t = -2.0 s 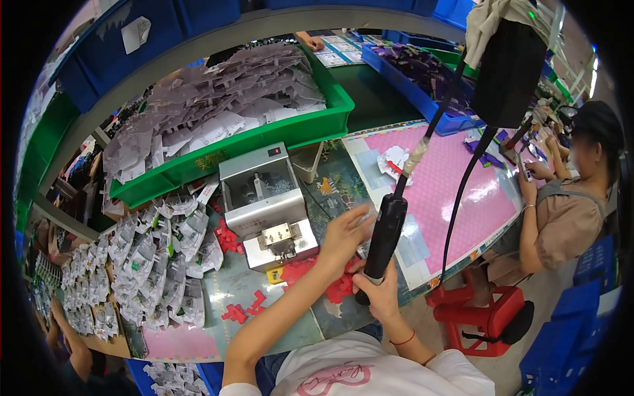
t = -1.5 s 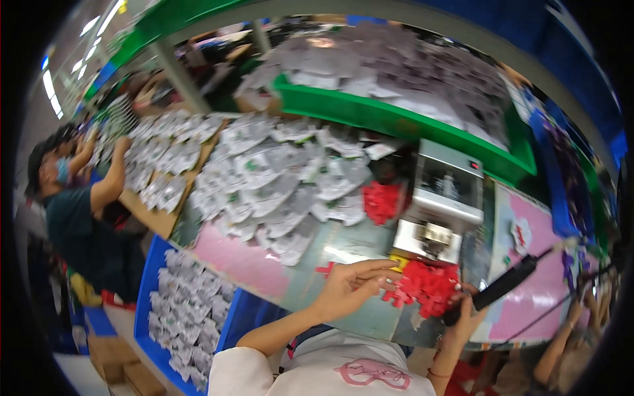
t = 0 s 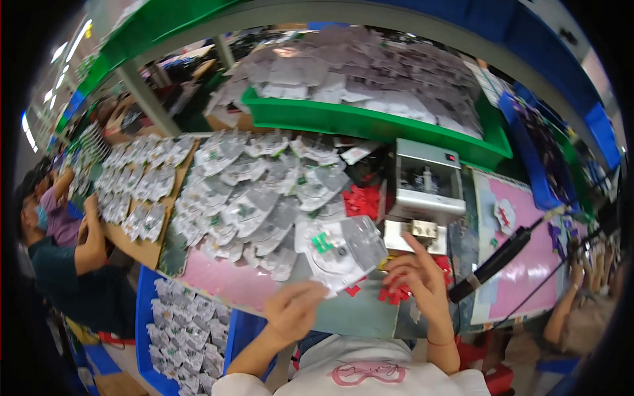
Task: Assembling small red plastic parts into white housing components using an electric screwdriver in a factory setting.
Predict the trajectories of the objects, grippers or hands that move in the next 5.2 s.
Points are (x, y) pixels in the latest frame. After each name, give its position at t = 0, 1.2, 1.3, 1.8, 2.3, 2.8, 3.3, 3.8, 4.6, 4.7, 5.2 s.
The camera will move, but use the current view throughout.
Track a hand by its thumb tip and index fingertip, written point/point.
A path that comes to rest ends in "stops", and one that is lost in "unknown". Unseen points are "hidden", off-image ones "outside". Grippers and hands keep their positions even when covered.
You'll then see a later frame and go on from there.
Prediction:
white housing with green circuit board: (342, 251) (381, 277) (373, 274) (371, 275) (372, 276) (367, 280) (312, 257) (321, 265) (338, 273) (339, 275) (346, 275)
left hand: (310, 292)/(318, 288) (386, 311)/(388, 287) (384, 309)/(384, 287) (377, 310)/(374, 296) (377, 307)/(376, 294) (373, 307)/(370, 292) (321, 284)/(326, 265) (329, 290)/(326, 266) (351, 298)/(342, 281) (353, 300)/(346, 289) (358, 298)/(353, 296)
right hand: (409, 277)/(412, 239) (412, 275)/(416, 247) (404, 299)/(402, 279) (388, 323)/(382, 306) (382, 332)/(378, 325) (378, 342)/(371, 337) (436, 298)/(433, 292) (423, 304)/(417, 293) (418, 299)/(417, 284) (413, 299)/(416, 287) (385, 300)/(378, 292)

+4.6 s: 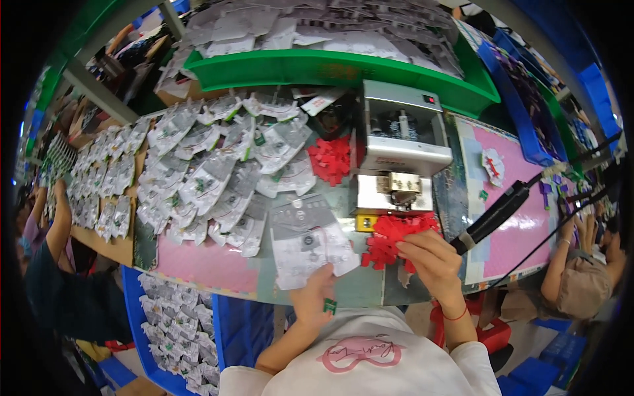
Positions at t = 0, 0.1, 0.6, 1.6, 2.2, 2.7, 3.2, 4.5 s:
white housing with green circuit board: (309, 242) (310, 244) (318, 243) (327, 248) (308, 263) (303, 299) (343, 297) (371, 276)
small red plastic part: hidden hidden (341, 256) (334, 252) (316, 272) (303, 311) (336, 310) (363, 287)
small red plastic part: hidden hidden hidden hidden hidden (336, 241) (348, 264) (365, 264)
left hand: (327, 269)/(316, 250) (330, 271)/(320, 259) (335, 268)/(329, 266) (339, 281)/(331, 262) (310, 281)/(299, 267) (289, 310)/(282, 286) (331, 303)/(344, 278) (352, 281)/(365, 256)
right hand: (403, 263)/(400, 248) (397, 265)/(399, 252) (364, 271)/(353, 264) (359, 280)/(345, 262) (327, 294)/(317, 285) (349, 249)/(350, 241) (363, 262)/(362, 255) (392, 190)/(381, 175)

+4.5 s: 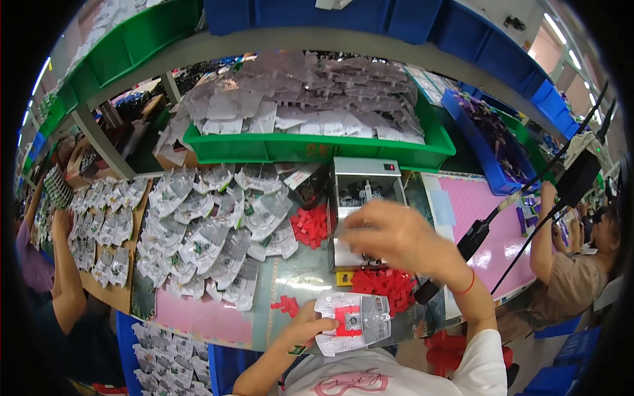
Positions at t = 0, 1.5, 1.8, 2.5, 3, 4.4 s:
white housing with green circuit board: (353, 322) (351, 322) (354, 323) (343, 308) (349, 312) (364, 311)
small red plastic part: (347, 332) (346, 332) (349, 333) (353, 327) (356, 321) (369, 321)
small red plastic part: (346, 312) (344, 313) (348, 314) (350, 299) (353, 301) (362, 300)
white plastic cover plate: hidden (358, 112) (381, 101) (384, 303) (383, 301) (393, 302)
left hand: (336, 327)/(346, 306) (334, 327)/(341, 307) (338, 328)/(345, 306) (343, 313)/(354, 289) (347, 316)/(355, 291) (362, 315)/(372, 294)
right hand: (359, 249)/(348, 238) (374, 110)/(372, 101) (404, 108)/(403, 96) (394, 276)/(393, 276) (389, 270)/(383, 264) (413, 305)/(405, 295)

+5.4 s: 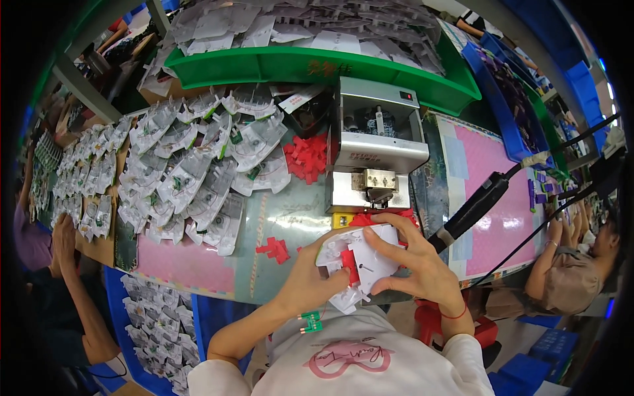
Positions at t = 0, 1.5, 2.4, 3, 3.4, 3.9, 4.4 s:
black electric screwdriver: (473, 210) (462, 197) (486, 203) (489, 254) (501, 233) (469, 159) (469, 220)
white housing with green circuit board: (347, 265) (329, 260) (327, 254) (334, 264) (336, 259) (345, 264) (350, 267)
white plastic cover plate: (374, 257) (354, 253) (349, 242) (361, 255) (362, 252) (368, 260) (374, 268)
left hand: (347, 274)/(355, 233) (348, 267)/(340, 243) (344, 257)/(337, 238) (353, 267)/(350, 245) (353, 265)/(352, 243) (359, 270)/(359, 245) (366, 275)/(368, 250)
right hand: (376, 294)/(365, 236) (423, 225)/(429, 210) (393, 229)/(396, 224) (400, 293)/(406, 275) (411, 249)/(405, 228) (382, 198)/(389, 189) (389, 262)/(394, 238)

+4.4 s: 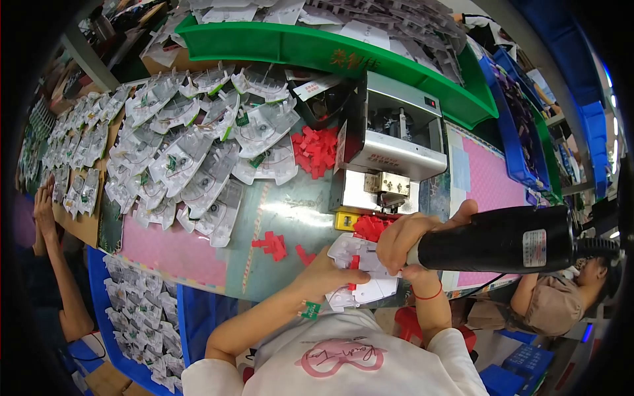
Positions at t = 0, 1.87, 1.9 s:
black electric screwdriver: (490, 242) (486, 293) (486, 297)
white housing with green circuit board: (351, 269) (344, 255) (344, 255)
white plastic cover plate: (375, 273) (370, 248) (371, 247)
left hand: (367, 280)/(370, 253) (361, 264)/(358, 238) (361, 265)/(358, 237)
right hand: (405, 274)/(413, 250) (394, 316)/(422, 290) (389, 318)/(445, 277)

